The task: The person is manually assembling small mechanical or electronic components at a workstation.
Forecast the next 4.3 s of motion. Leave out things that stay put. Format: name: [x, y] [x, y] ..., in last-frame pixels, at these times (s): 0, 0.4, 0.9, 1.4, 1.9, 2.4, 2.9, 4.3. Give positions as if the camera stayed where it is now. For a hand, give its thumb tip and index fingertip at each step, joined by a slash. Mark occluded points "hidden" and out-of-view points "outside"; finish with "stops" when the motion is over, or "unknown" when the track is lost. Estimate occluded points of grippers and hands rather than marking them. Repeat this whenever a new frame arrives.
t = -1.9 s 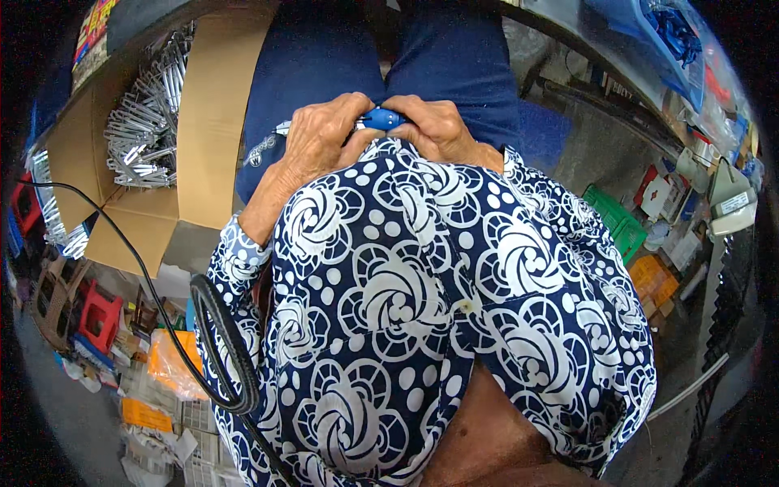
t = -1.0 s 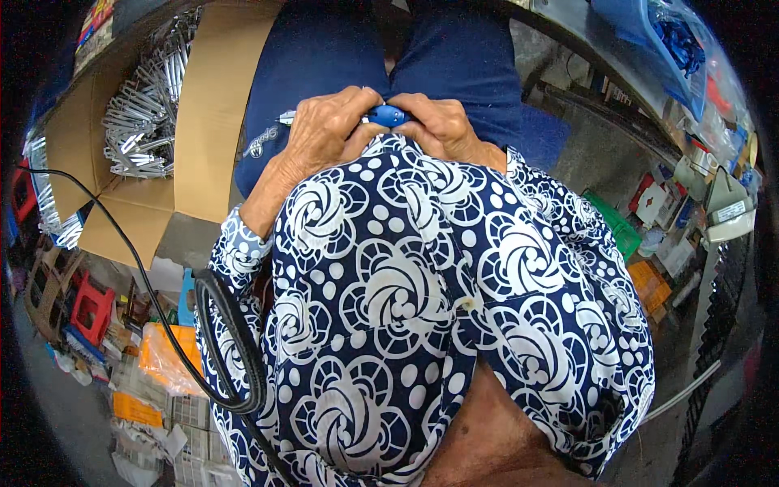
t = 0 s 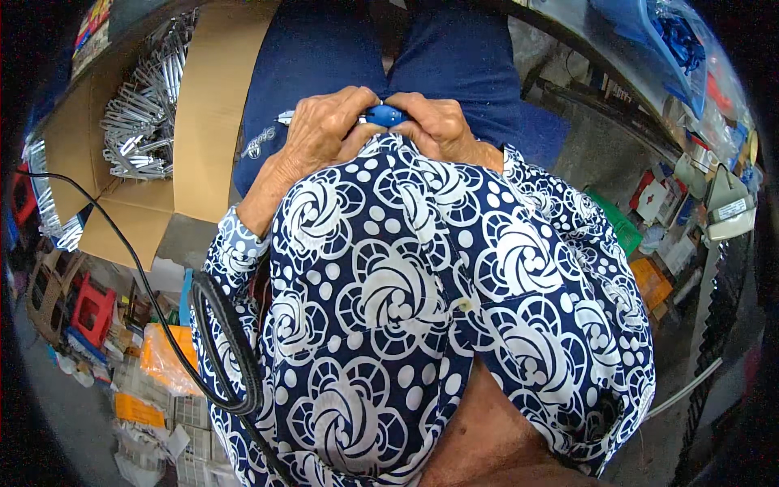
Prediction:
metal drawing compass with blue plastic head: [381, 116] [387, 113] [392, 108] [383, 108] [381, 111] [380, 88] [230, 25] [133, 143]
left hand: [379, 125]/[371, 107] [385, 122]/[379, 100] [386, 121]/[382, 98] [380, 120]/[377, 96] [377, 121]/[375, 100] [377, 100]/[372, 77] [232, 47]/[214, 17] [142, 162]/[120, 123]
right hand: [391, 127]/[386, 104] [400, 126]/[395, 99] [404, 122]/[402, 94] [395, 123]/[392, 95] [392, 124]/[392, 100] [392, 105]/[390, 74] [253, 45]/outside [155, 172]/[131, 120]

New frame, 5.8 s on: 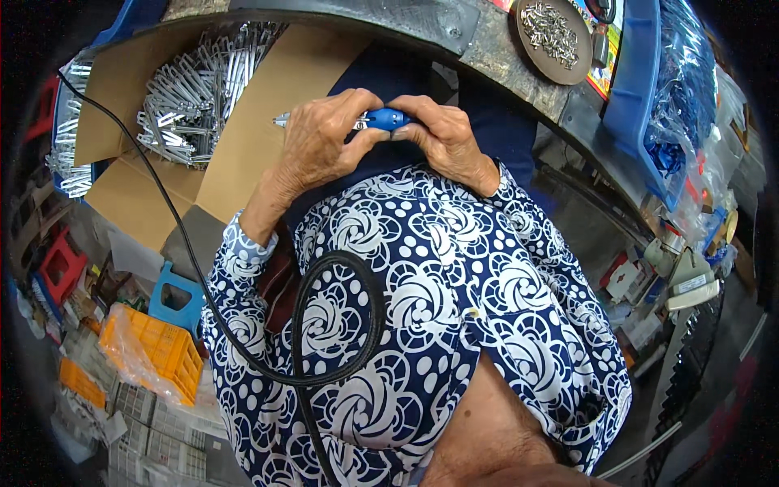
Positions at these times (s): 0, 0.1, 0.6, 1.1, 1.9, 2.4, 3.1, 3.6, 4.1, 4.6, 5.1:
metal drawing compass with blue plastic head: [381, 119] [385, 118] [398, 113] [399, 121] [395, 101] [585, 99] hidden hidden [664, 63] [449, 116] [437, 121]
left hand: [380, 131]/[374, 109] [384, 130]/[378, 106] [399, 123]/[393, 102] [399, 132]/[392, 113] [396, 113]/[390, 93] [577, 128]/[571, 76] unknown
right hand: [394, 131]/[392, 106] [397, 132]/[395, 107] [409, 128]/[410, 101] [410, 135]/[410, 110] [406, 115]/[410, 90] [610, 148]/[600, 84] unknown

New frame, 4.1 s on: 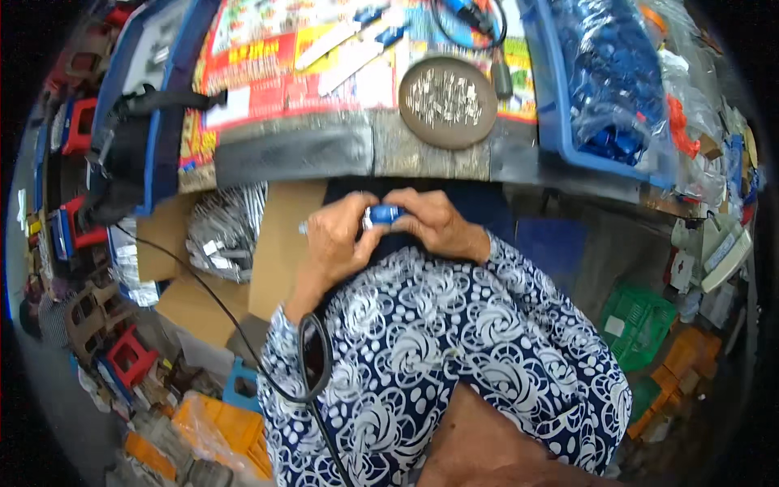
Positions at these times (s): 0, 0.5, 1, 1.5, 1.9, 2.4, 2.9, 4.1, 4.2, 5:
metal drawing compass with blue plastic head: [380, 214] [356, 250] [354, 252] [355, 243] [360, 243] stops
left hand: [382, 224]/[374, 203] [358, 256]/[349, 244] [357, 258]/[347, 246] [358, 248]/[348, 238] [361, 247]/[353, 239] stops
right hand: [394, 225]/[389, 204] [364, 256]/[360, 243] [361, 259]/[357, 245] [363, 248]/[358, 235] [367, 248]/[362, 235] [367, 252]/[362, 240] stops

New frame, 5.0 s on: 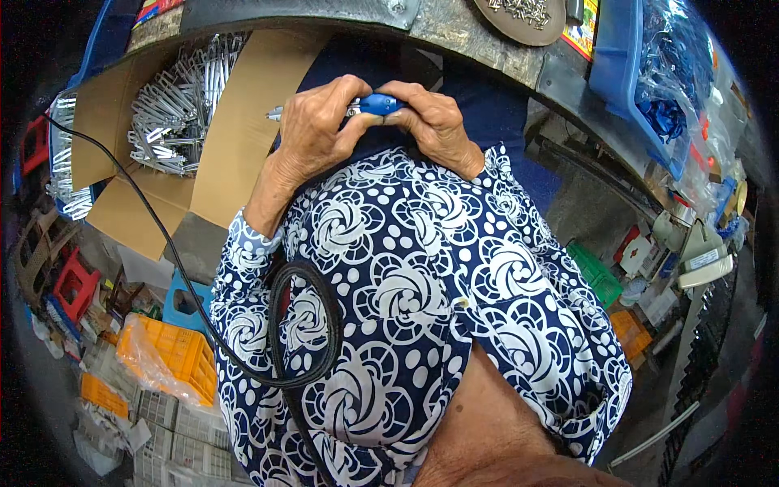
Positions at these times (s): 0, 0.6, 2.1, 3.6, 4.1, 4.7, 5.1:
metal drawing compass with blue plastic head: [374, 105] [373, 106] hidden outside outside outside outside

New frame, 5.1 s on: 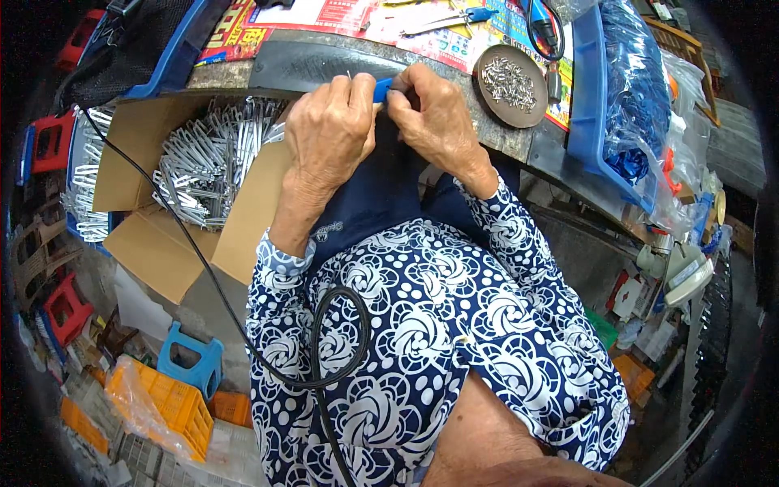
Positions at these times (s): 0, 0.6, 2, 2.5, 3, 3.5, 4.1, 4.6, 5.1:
metal drawing compass with blue plastic head: [381, 90] [357, 61] [355, 88] [365, 90] [373, 98] [382, 106] [404, 137] [395, 170] [401, 170]
left hand: [373, 105]/[362, 95] [360, 75]/[343, 58] [359, 98]/[340, 83] [363, 101]/[349, 85] [370, 110]/[359, 91] [384, 118]/[369, 100] [409, 148]/[396, 131] [401, 182]/[391, 174] [407, 175]/[399, 175]
right hand: [395, 92]/[402, 91] [411, 4]/[412, 5] [378, 75]/[383, 72] [386, 86]/[391, 83] [389, 89]/[398, 90] [403, 98]/[407, 87] [425, 124]/[414, 133] [407, 160]/[402, 163] [407, 165]/[405, 166]

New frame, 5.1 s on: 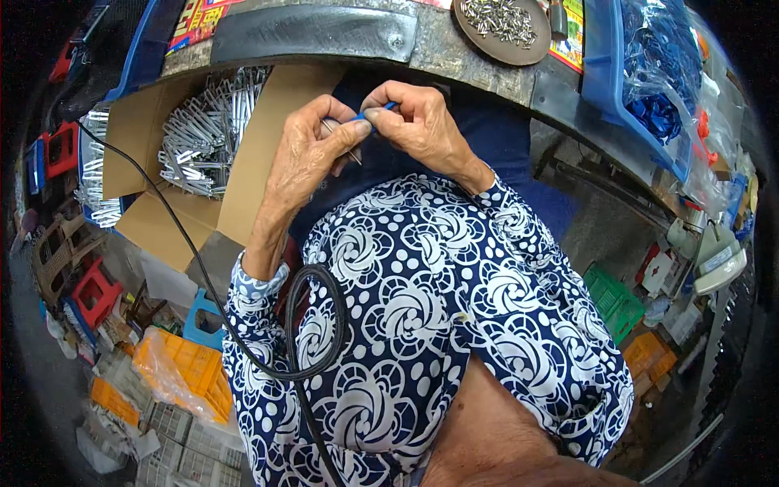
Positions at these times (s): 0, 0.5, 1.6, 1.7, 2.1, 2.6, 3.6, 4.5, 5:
metal drawing compass with blue plastic head: [360, 121] [368, 131] [371, 139] [371, 137] [373, 133] [374, 131] [375, 141] [376, 134] [377, 132]
left hand: [367, 126]/[358, 127] [362, 125]/[356, 133] [369, 127]/[364, 143] [368, 125]/[365, 142] [369, 121]/[367, 137] [372, 121]/[370, 135] [368, 134]/[364, 141] [370, 126]/[367, 132] [371, 125]/[369, 134]
right hand: [367, 113]/[366, 115] [377, 110]/[364, 116] [378, 114]/[372, 125] [379, 113]/[372, 123] [380, 112]/[379, 125] [383, 105]/[376, 116] [383, 127]/[374, 130] [382, 120]/[375, 125] [387, 112]/[377, 120]

